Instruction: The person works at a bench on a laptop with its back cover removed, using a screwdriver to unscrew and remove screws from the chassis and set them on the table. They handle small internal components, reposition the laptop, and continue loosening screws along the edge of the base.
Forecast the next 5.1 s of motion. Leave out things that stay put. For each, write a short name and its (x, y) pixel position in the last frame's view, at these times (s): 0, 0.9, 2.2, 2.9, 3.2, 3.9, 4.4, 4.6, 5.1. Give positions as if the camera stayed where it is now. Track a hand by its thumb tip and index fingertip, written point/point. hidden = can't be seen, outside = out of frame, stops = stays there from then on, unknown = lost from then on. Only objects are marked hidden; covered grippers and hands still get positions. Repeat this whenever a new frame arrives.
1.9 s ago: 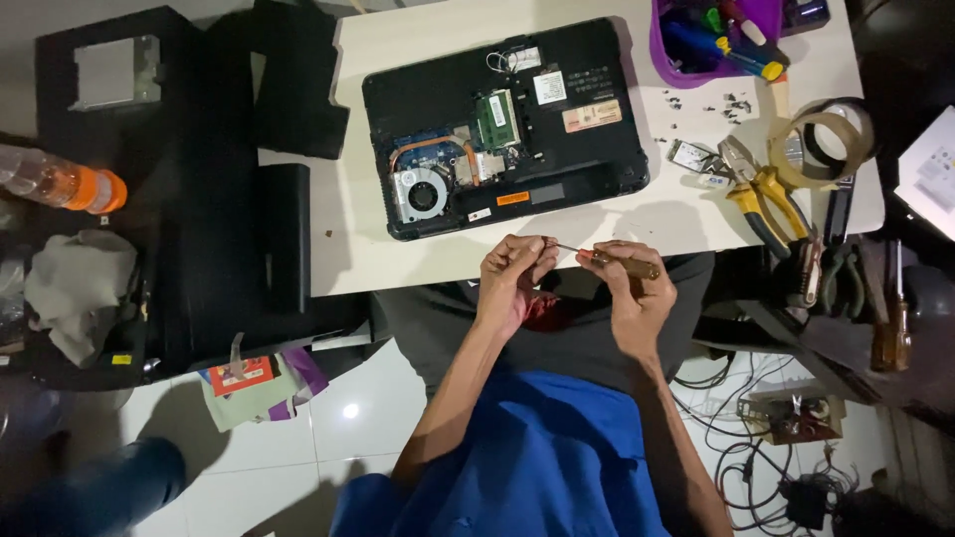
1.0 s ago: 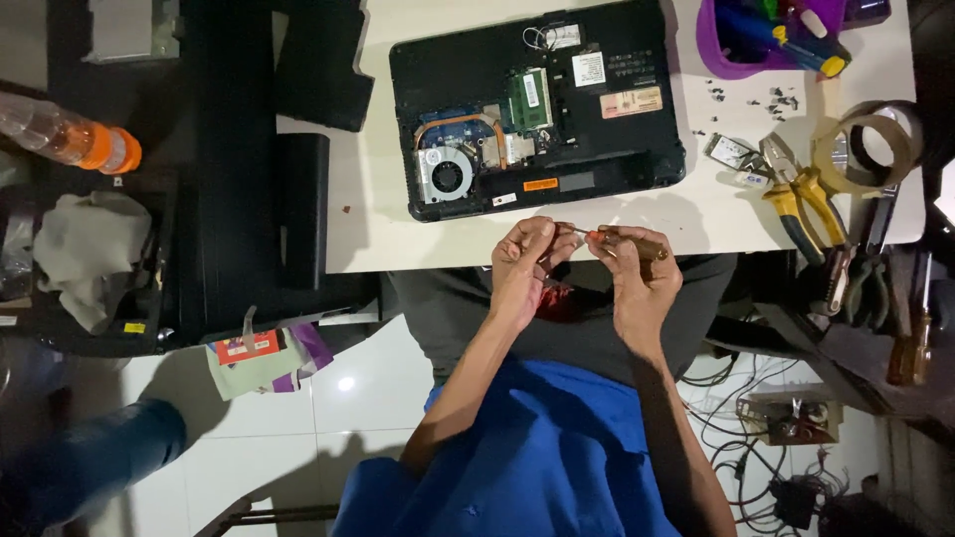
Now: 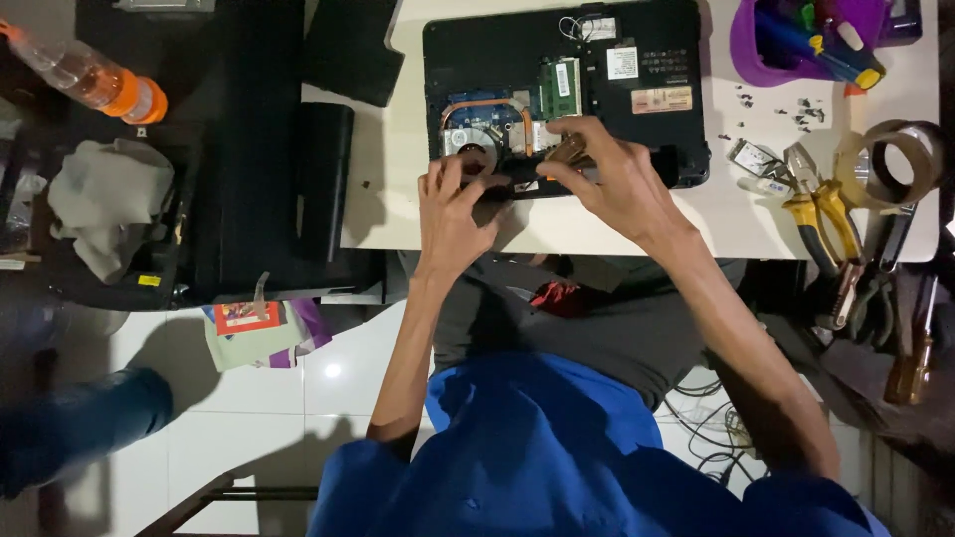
right hand: (544, 168)/(551, 123) (531, 179)/(527, 138) (523, 181)/(505, 147) (507, 161)/(517, 183) (490, 161)/(500, 176) (508, 153)/(505, 167) (497, 150)/(503, 166) (492, 157)/(495, 174) (506, 180)/(514, 172)

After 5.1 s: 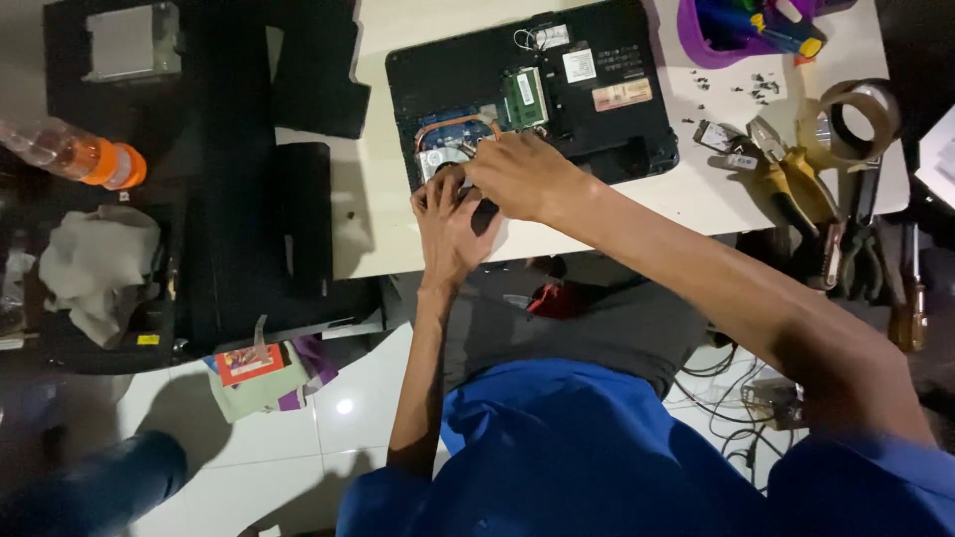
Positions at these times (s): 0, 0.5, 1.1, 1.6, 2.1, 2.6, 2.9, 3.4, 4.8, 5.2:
small screwdriver with amber handle: hidden hidden (591, 237) (614, 224) (610, 227) (610, 228) (594, 238) (578, 235) (617, 249) (649, 265)
left hand: (511, 205)/(484, 197) (514, 205)/(493, 176) (537, 253)/(513, 194) (548, 252)/(514, 199) (531, 251)/(497, 197) (540, 258)/(506, 201) (529, 254)/(500, 199) (545, 259)/(510, 198) (570, 232)/(592, 180) (591, 229)/(601, 186)
right hand: (490, 190)/(496, 181) (556, 174)/(563, 167) (588, 223)/(585, 192) (616, 219)/(625, 177) (619, 222)/(622, 177) (624, 225)/(620, 180) (606, 235)/(601, 187) (587, 239)/(589, 181) (624, 246)/(618, 204) (640, 252)/(644, 219)

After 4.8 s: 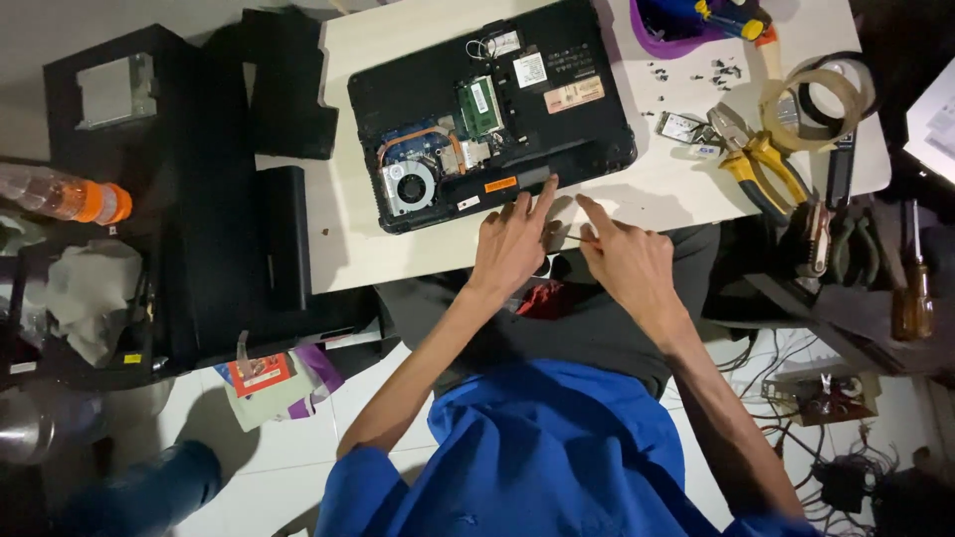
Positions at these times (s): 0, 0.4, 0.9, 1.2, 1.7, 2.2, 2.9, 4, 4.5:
small screwdriver with amber handle: (586, 242) (613, 255) (612, 256) (613, 258) (615, 258) (614, 255) (617, 249) hidden hidden
left hand: (541, 228)/(554, 174) (561, 223)/(563, 180) (557, 225)/(560, 180) (557, 224)/(560, 175) (512, 250)/(474, 199) (507, 249)/(468, 204) (693, 124)/(705, 110) (709, 73)/(720, 69) (711, 69)/(717, 77)
right hand: (594, 238)/(584, 196) (603, 242)/(605, 209) (599, 242)/(601, 208) (600, 242)/(601, 209) (603, 242)/(606, 208) (600, 245)/(602, 205) (599, 253)/(607, 213) stops

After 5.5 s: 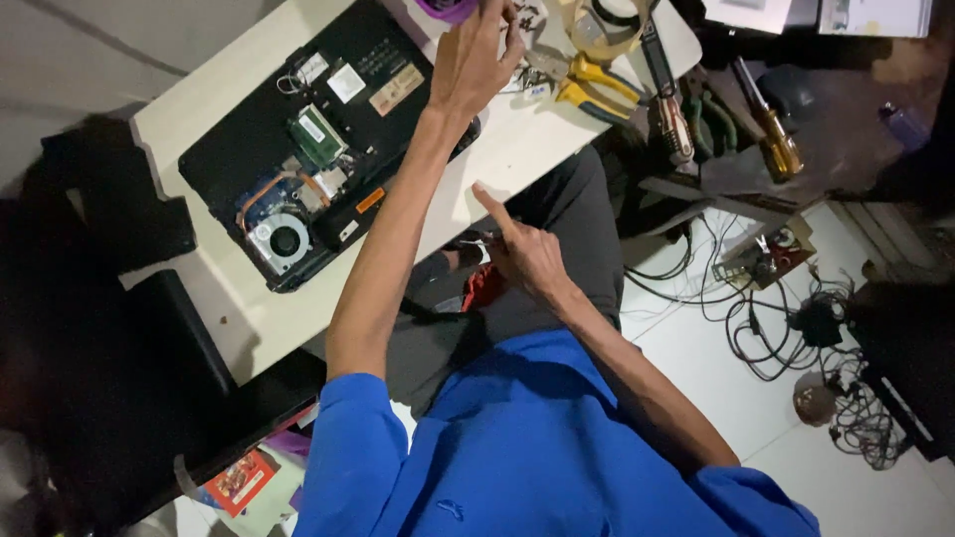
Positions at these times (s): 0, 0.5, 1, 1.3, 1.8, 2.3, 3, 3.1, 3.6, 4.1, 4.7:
small screwdriver with amber handle: hidden (497, 243) (462, 268) (460, 257) (457, 254) (448, 242) (440, 250) (437, 252) (437, 237) (436, 228) (443, 222)
tiny screw: hidden (427, 206) (421, 247) (424, 244) (425, 237) (420, 224) (403, 218) stops
left hand: (514, 28)/(511, 5) (430, 206)/(430, 216) (425, 241)/(431, 246) (422, 245)/(430, 244) (422, 240)/(433, 236) (417, 226)/(427, 222) (407, 212)/(415, 218) (410, 216)/(415, 220) (399, 217)/(409, 217) (400, 220)/(408, 219) (391, 221)/(400, 222)
right hand: (499, 245)/(481, 189) (466, 228)/(471, 233) (426, 255)/(418, 254) (430, 251)/(427, 247) (431, 243)/(430, 242) (428, 225)/(421, 228) (404, 222)/(395, 222) (401, 223)/(395, 228) (399, 214)/(394, 215) (400, 207)/(394, 209) (409, 211)/(407, 209)

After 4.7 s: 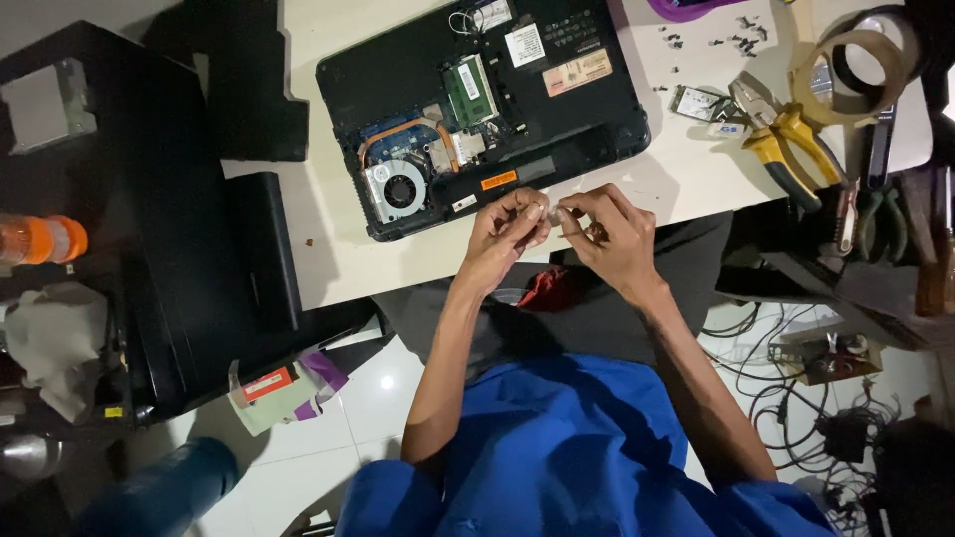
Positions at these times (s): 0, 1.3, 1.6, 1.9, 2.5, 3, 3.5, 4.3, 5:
small screwdriver with amber handle: (594, 231) (600, 209) (598, 209) (600, 211) (599, 208) (602, 203) (601, 200) (596, 200) (593, 208)

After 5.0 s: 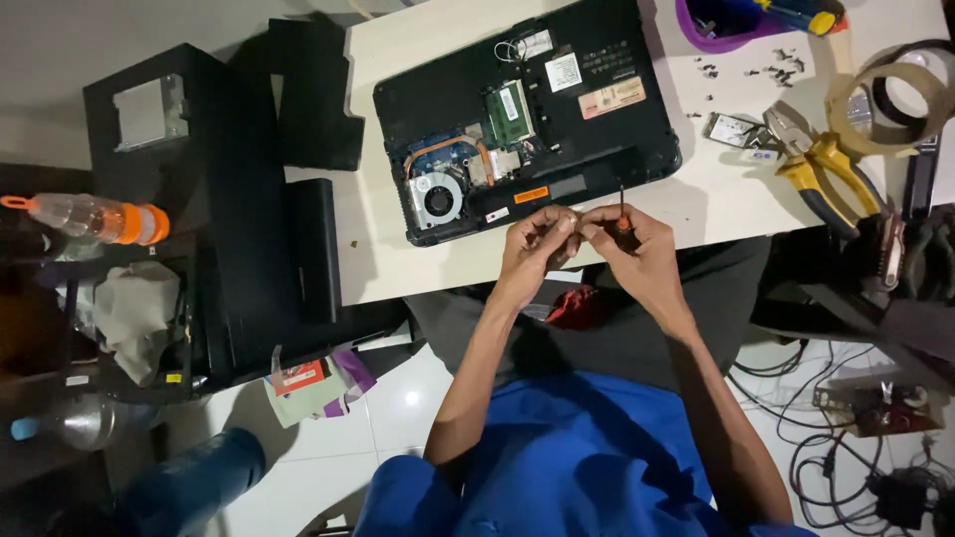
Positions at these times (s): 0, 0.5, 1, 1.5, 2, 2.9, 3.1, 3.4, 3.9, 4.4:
small screwdriver with amber handle: (624, 222) (612, 247) (596, 262) (597, 263) (591, 267) (597, 261) (597, 257) (610, 231) (600, 241) (613, 243)
tiny screw: (579, 219) (574, 223) (574, 230) (574, 230) (573, 227) (576, 226) (573, 229) (565, 223) (548, 219) (551, 221)
left hand: (572, 216)/(581, 224) (572, 218)/(578, 224) (573, 225)/(578, 233) (571, 222)/(578, 231) (570, 222)/(578, 230) (573, 224)/(575, 227) (571, 222)/(575, 229) (560, 220)/(569, 233) (542, 218)/(553, 226) (549, 219)/(553, 226)
right hand: (586, 229)/(582, 222) (579, 225)/(583, 222) (589, 222)/(583, 232) (587, 227)/(584, 228) (585, 225)/(580, 232) (582, 229)/(585, 234) (587, 230)/(584, 233) (599, 239)/(595, 214) stops

